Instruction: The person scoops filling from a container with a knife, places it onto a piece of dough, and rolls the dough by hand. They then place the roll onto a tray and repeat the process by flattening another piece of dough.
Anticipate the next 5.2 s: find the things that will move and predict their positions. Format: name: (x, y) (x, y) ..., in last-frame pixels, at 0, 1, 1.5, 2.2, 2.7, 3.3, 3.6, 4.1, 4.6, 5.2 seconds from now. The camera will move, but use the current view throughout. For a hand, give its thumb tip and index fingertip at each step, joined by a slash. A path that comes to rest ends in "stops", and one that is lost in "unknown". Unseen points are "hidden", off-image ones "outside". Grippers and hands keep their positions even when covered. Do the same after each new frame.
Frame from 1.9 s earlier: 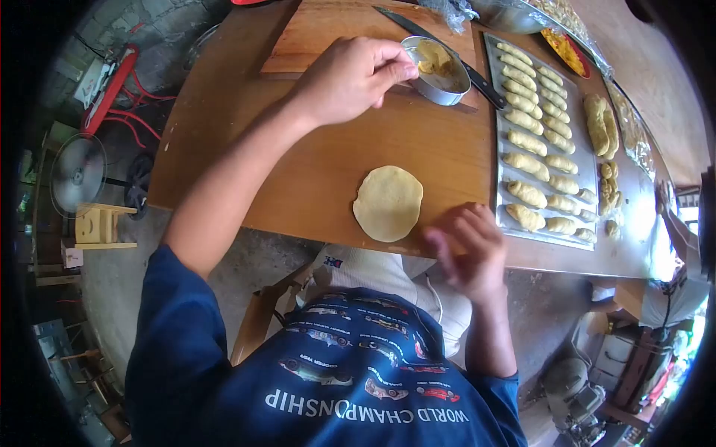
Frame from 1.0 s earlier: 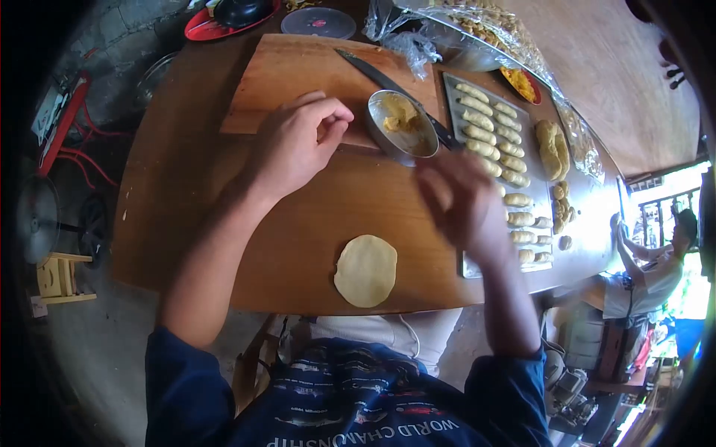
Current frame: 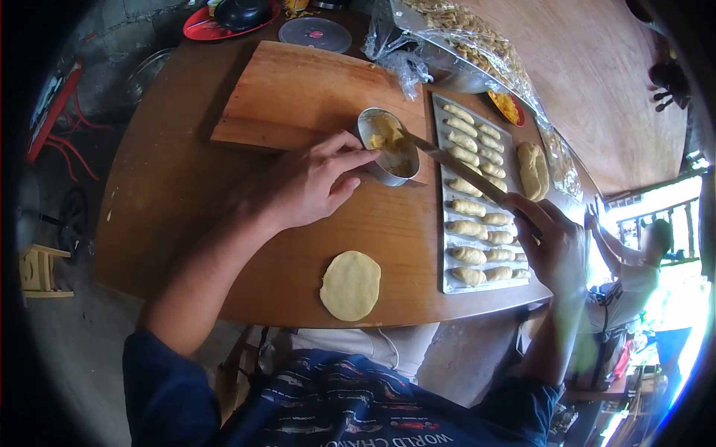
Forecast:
black-handled knife: (475, 180) (475, 180) (465, 158) (406, 124) stops
small lump of yellow filling: hidden hidden hidden (376, 142) (379, 145) (379, 144) hidden hidden hidden (352, 264)
left hand: (354, 181)/(376, 155) (339, 177)/(366, 158) (342, 180)/(374, 160) (337, 179)/(360, 164) (338, 178)/(359, 163) (338, 175)/(358, 160) (338, 173)/(357, 160) (340, 178)/(352, 169) (325, 249)/(328, 237) (339, 266)/(336, 252)
right hand: (521, 217)/(513, 197) (520, 218)/(511, 199) (500, 200)/(496, 178) (386, 150)/(373, 135) (385, 155)/(379, 144) (379, 147)/(376, 144) (375, 146)/(372, 140) (357, 261)/(353, 254) (351, 276)/(349, 263) (359, 272)/(360, 259)

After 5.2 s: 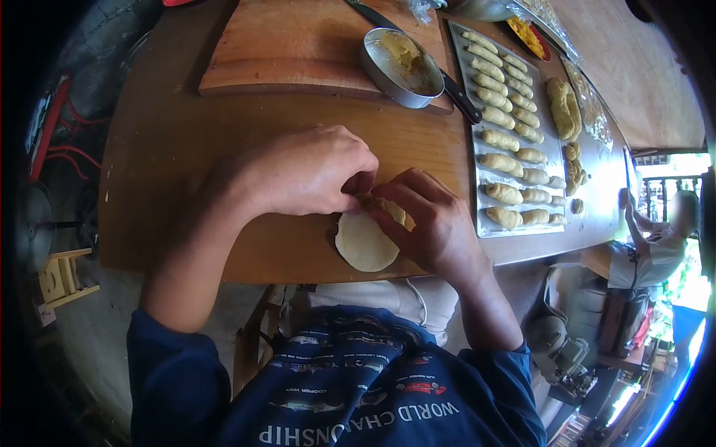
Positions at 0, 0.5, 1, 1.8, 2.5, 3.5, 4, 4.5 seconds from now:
small lump of yellow filling: (369, 203) (373, 203) (383, 203) (388, 204) hidden (383, 200) (385, 201) hidden
left hand: (354, 208)/(350, 191) (358, 207)/(354, 190) (371, 205)/(365, 192) (375, 205)/(374, 195) (364, 202)/(366, 191) (359, 197)/(359, 189) (367, 207)/(370, 195) (359, 199)/(357, 190)
right hand: (379, 213)/(379, 198) (381, 214)/(383, 198) (392, 219)/(396, 206) (397, 215)/(402, 205) (389, 214)/(385, 198) (404, 213)/(403, 195) (399, 219)/(397, 204) (380, 212)/(381, 196)

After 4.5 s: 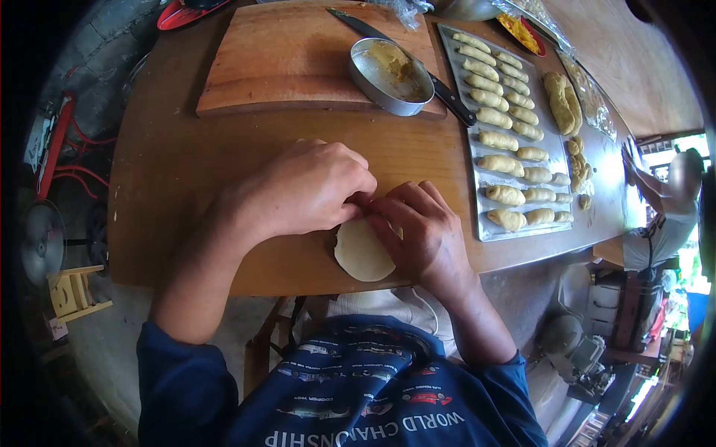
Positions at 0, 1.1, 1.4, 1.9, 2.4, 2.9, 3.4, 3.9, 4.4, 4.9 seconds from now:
right hand: (376, 222)/(376, 206) (397, 226)/(398, 213) (397, 224)/(397, 212) (381, 222)/(380, 210) (398, 225)/(398, 212) (403, 222)/(405, 209) (401, 224)/(400, 208) (380, 228)/(379, 214) (382, 225)/(380, 212) (382, 226)/(384, 208)

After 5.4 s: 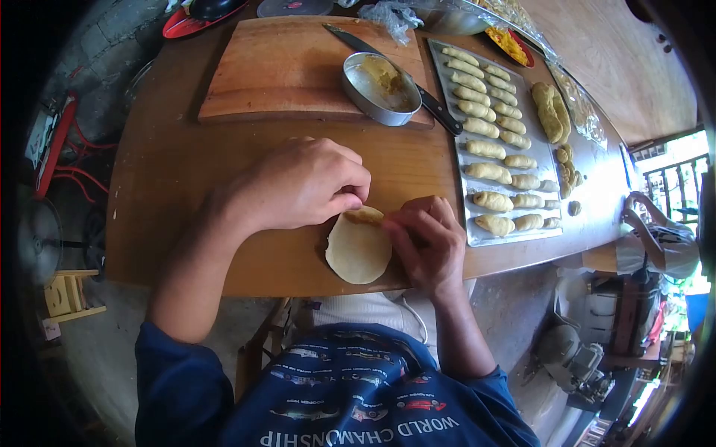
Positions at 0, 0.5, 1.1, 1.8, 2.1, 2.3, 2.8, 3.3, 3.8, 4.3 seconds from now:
left hand: (355, 205)/(350, 197) (357, 203)/(351, 199) (358, 205)/(355, 199) (354, 210)/(347, 202) (356, 207)/(350, 199) (357, 207)/(353, 199) (364, 211)/(363, 192) (354, 225)/(351, 211) (355, 233)/(353, 216) (354, 225)/(358, 216)
right hand: (390, 230)/(391, 217) (400, 219)/(390, 205) (388, 215)/(385, 210) (386, 209)/(384, 206) (386, 212)/(382, 209) (384, 211)/(379, 203) (379, 213)/(377, 207) (382, 219)/(380, 213) (384, 231)/(379, 218) (380, 230)/(379, 217)

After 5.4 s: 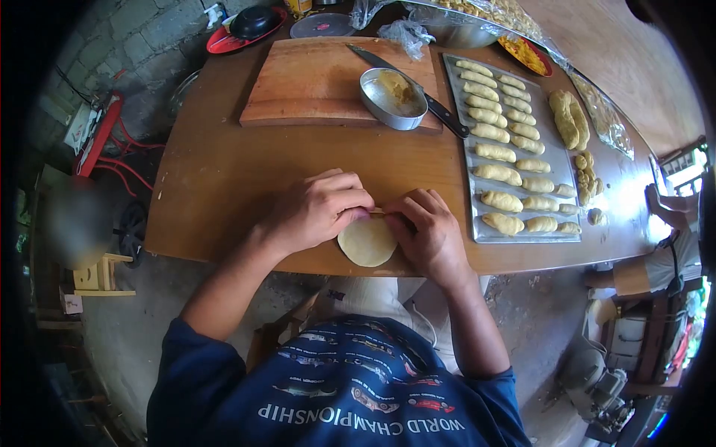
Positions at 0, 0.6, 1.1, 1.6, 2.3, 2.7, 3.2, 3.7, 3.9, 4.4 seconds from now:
left hand: (366, 215)/(367, 206) (351, 226)/(360, 219) (354, 216)/(367, 212) (370, 220)/(373, 208) (357, 218)/(361, 208) (354, 219)/(353, 209) (355, 218)/(356, 209) (360, 216)/(364, 204) (359, 217)/(359, 209) (347, 230)/(357, 218)
right hand: (392, 219)/(391, 210) (398, 247)/(392, 224) (395, 242)/(392, 229) (387, 222)/(387, 207) (390, 225)/(387, 213) (394, 227)/(389, 212) (392, 229)/(390, 219) (389, 228)/(386, 215) (388, 226)/(385, 210) (396, 251)/(389, 229)

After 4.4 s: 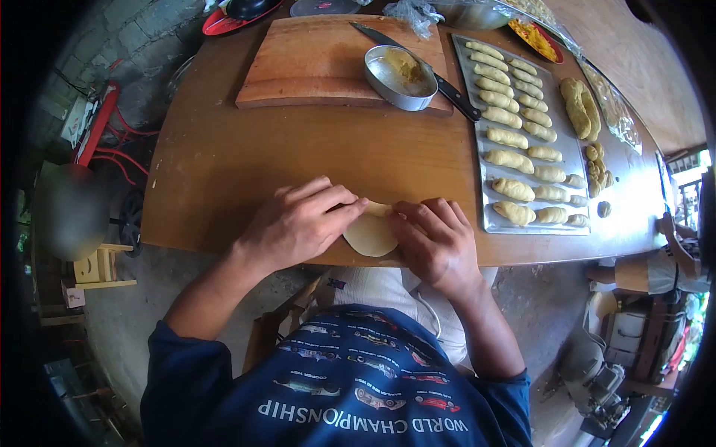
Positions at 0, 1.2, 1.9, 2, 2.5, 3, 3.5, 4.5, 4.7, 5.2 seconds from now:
left hand: (351, 217)/(361, 205) (353, 225)/(357, 215) (357, 224)/(358, 209) (357, 228)/(358, 210) (365, 224)/(360, 211) (360, 223)/(358, 209) (358, 228)/(359, 214) (360, 234)/(363, 217) (360, 235)/(363, 218) (358, 241)/(361, 220)
right hand: (403, 240)/(396, 217) (402, 243)/(394, 225) (392, 231)/(390, 215) (391, 232)/(388, 213) (390, 230)/(388, 214) (386, 231)/(383, 212) (389, 234)/(386, 220) (387, 239)/(384, 220) (385, 240)/(382, 220) (381, 245)/(381, 223)

